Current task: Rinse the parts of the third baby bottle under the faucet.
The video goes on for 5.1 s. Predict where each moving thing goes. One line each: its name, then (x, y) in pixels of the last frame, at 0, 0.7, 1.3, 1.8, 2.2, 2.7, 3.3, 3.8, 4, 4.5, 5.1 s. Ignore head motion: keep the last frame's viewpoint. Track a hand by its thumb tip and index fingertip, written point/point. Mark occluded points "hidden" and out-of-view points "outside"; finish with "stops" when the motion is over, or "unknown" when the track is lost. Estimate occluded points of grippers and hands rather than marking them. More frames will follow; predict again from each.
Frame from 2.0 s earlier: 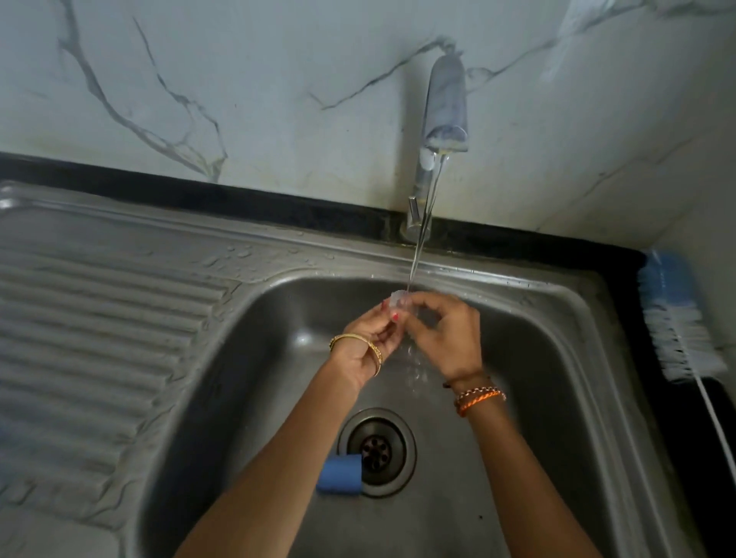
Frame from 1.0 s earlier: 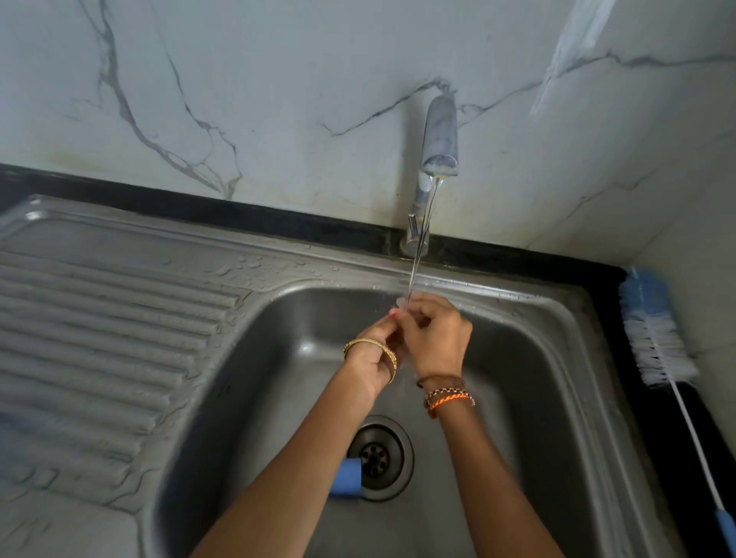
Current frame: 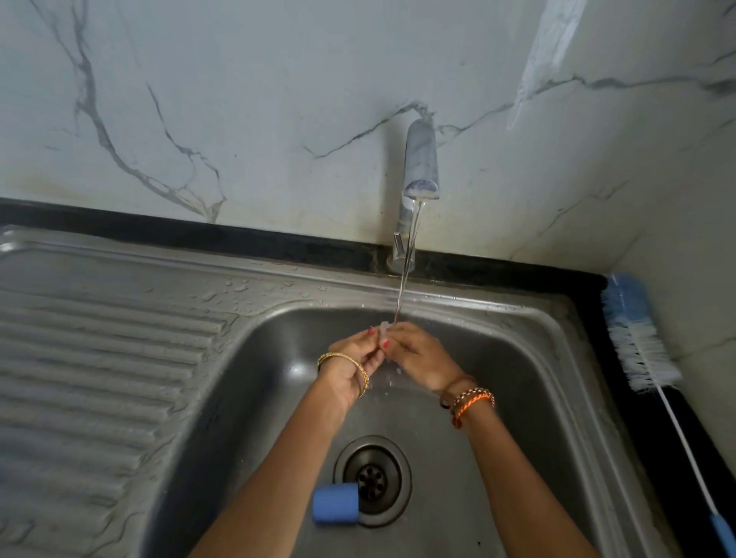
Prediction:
clear silicone bottle nipple: (384, 330) (384, 343) (377, 343) (384, 338) (351, 330) (391, 331) hidden hidden hidden hidden (406, 430)
left hand: (383, 333)/(386, 332) (376, 331)/(387, 332) (366, 319)/(378, 343) (367, 310)/(383, 329) (337, 318)/(344, 329) (384, 314)/(392, 321) (380, 308)/(392, 341) (403, 325)/(400, 326) (408, 326)/(400, 330) (399, 366)/(394, 350) (358, 407)/(362, 408)
right hand: (380, 339)/(370, 346) (384, 326)/(370, 344) (378, 322)/(370, 349) (378, 322)/(372, 333) (392, 316)/(397, 317) (395, 306)/(386, 320) (385, 300)/(396, 333) (408, 341)/(399, 318) (406, 351)/(404, 342) (388, 340)/(376, 333) (382, 403)/(375, 370)

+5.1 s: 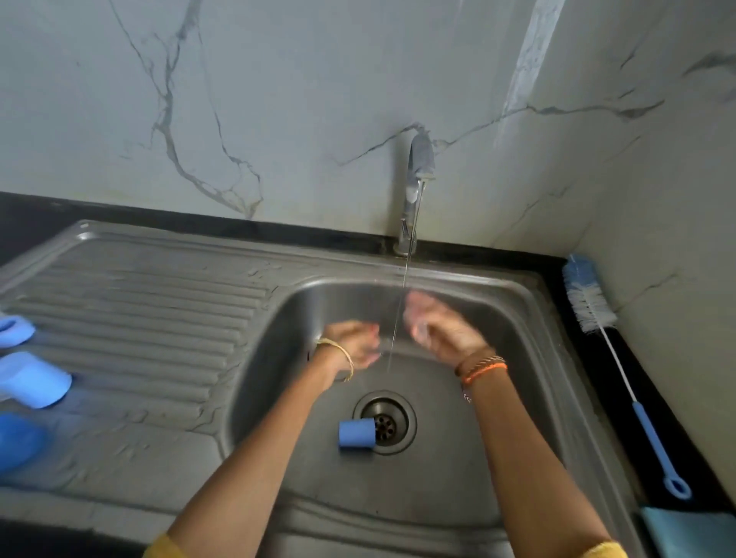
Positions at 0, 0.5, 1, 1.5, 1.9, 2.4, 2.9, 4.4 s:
clear silicone bottle nipple: (417, 330) (338, 325) (242, 319) (71, 301) (55, 334) (59, 339) (43, 344) (43, 344)
light blue cylindrical bottle cap: (357, 433) (357, 433) (357, 433) (357, 433) (357, 433) (357, 433) (357, 433) (390, 290)
left hand: (378, 341)/(381, 342) (354, 390)/(350, 382) (197, 324)/(205, 314) (36, 295)/(50, 294) outside/(32, 314) (4, 325)/(39, 309) (198, 303)/(219, 299) (380, 269)/(384, 276)
right hand: (397, 331)/(391, 313) (410, 412)/(411, 389) (234, 326)/(240, 313) (58, 310)/(72, 292) (47, 348)/(65, 325) (62, 348)/(67, 319) (240, 312)/(244, 307) (402, 279)/(395, 284)

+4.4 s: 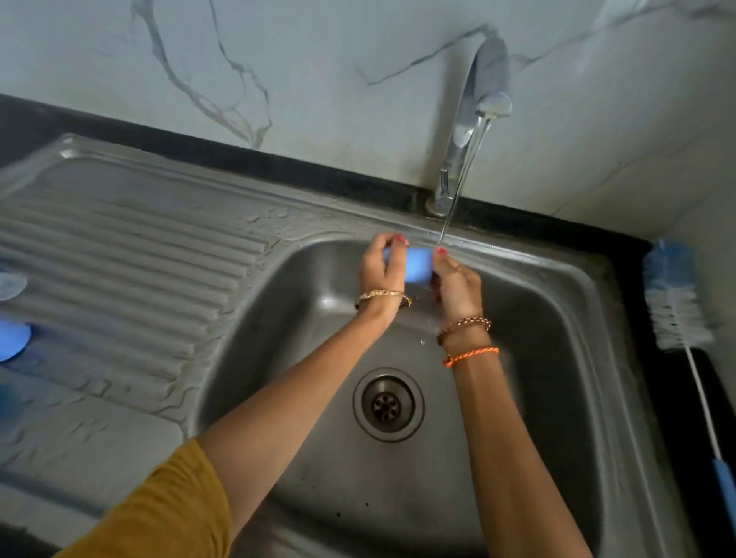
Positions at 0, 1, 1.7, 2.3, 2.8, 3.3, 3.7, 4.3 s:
light blue cylindrical bottle cap: (414, 263) (433, 263) (438, 270) (460, 273) (426, 258) (452, 246) (421, 259) (428, 317)
left hand: (404, 237)/(409, 244) (419, 240)/(427, 249) (417, 260)/(425, 268) (467, 265)/(459, 253) (410, 245)/(423, 258) (444, 224)/(448, 236) (418, 267)/(418, 253) (379, 337)/(393, 321)
right hand: (431, 250)/(421, 258) (446, 243)/(432, 266) (424, 244)/(436, 261) (459, 246)/(444, 262) (437, 223)/(435, 242) (459, 230)/(458, 232) (434, 258)/(418, 258) (400, 313)/(418, 300)

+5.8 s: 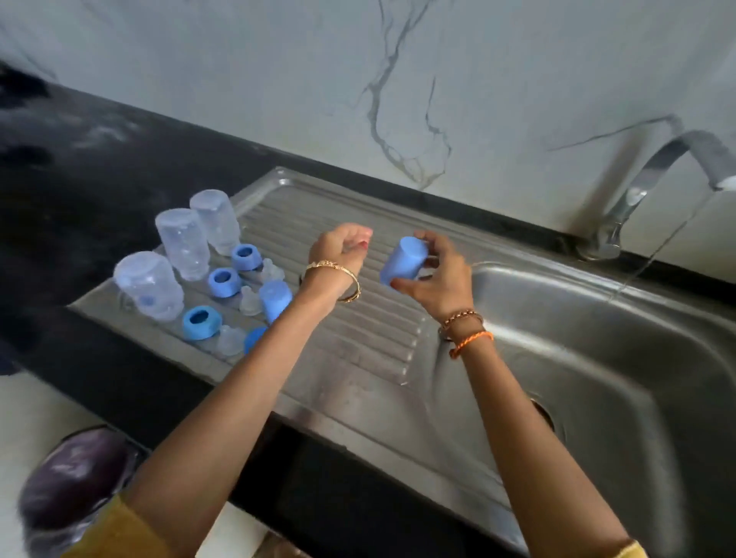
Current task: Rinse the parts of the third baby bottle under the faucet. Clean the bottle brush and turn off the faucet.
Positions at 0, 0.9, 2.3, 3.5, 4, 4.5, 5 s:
light blue cylindrical bottle cap: (404, 261) (292, 267) hidden hidden hidden hidden hidden
blue and white bottle brush: hidden hidden outside outside (659, 299) (660, 328) (639, 297)
left hand: (359, 251)/(367, 236) (303, 257)/(306, 251) (662, 385)/(664, 374) (644, 304)/(645, 313) (618, 281)/(614, 280) (612, 304)/(611, 301) (594, 272)/(590, 269)
right hand: (391, 282)/(410, 239) (299, 299)/(304, 258) outside outside (709, 325)/(688, 321) (717, 355)/(702, 370) (700, 316)/(682, 334)

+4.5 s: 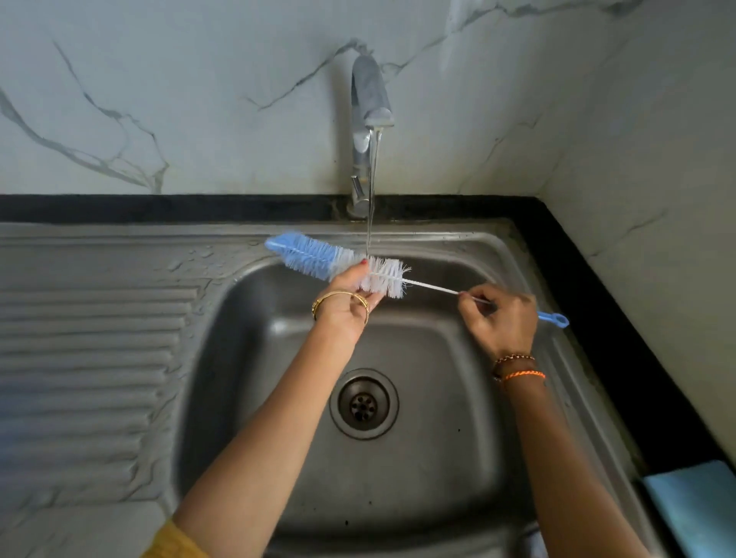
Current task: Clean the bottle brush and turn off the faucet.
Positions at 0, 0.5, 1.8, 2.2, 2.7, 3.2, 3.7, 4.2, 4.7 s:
blue and white bottle brush: (409, 282) (378, 258) (460, 265) (483, 292) (495, 289) (519, 302) (472, 279) (380, 240) (280, 234)
left hand: (374, 267)/(368, 265) (341, 241)/(334, 240) (351, 218)/(352, 233) (364, 252)/(362, 260) (368, 254)/(362, 241) (375, 240)/(380, 237) (332, 223)/(337, 220) (235, 209)/(233, 204) (153, 218)/(156, 217)
right hand: (464, 287)/(463, 302) (437, 256)/(438, 274) (530, 266)/(527, 291) (553, 290)/(554, 319) (570, 286)/(557, 308) (603, 315)/(587, 329) (551, 278)/(531, 301) (453, 224)/(457, 256) (354, 232)/(343, 230)

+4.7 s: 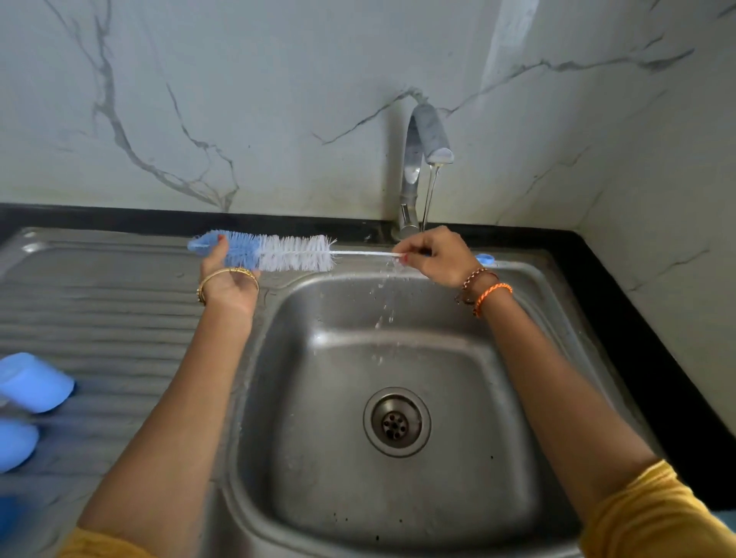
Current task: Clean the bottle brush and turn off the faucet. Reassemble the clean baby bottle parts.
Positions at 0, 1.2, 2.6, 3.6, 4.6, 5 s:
blue and white bottle brush: (338, 252) (368, 286) (396, 235) stops
left hand: (232, 232)/(235, 232) (296, 246)/(287, 248) (317, 222)/(289, 219) (395, 273)/(403, 267) (371, 419)/(379, 391) (359, 416)/(366, 375)
right hand: (403, 254)/(392, 252) (473, 266)/(464, 266) (448, 240)/(446, 237) (404, 208)/(420, 228) (421, 441)/(411, 410) (440, 428)/(443, 381)

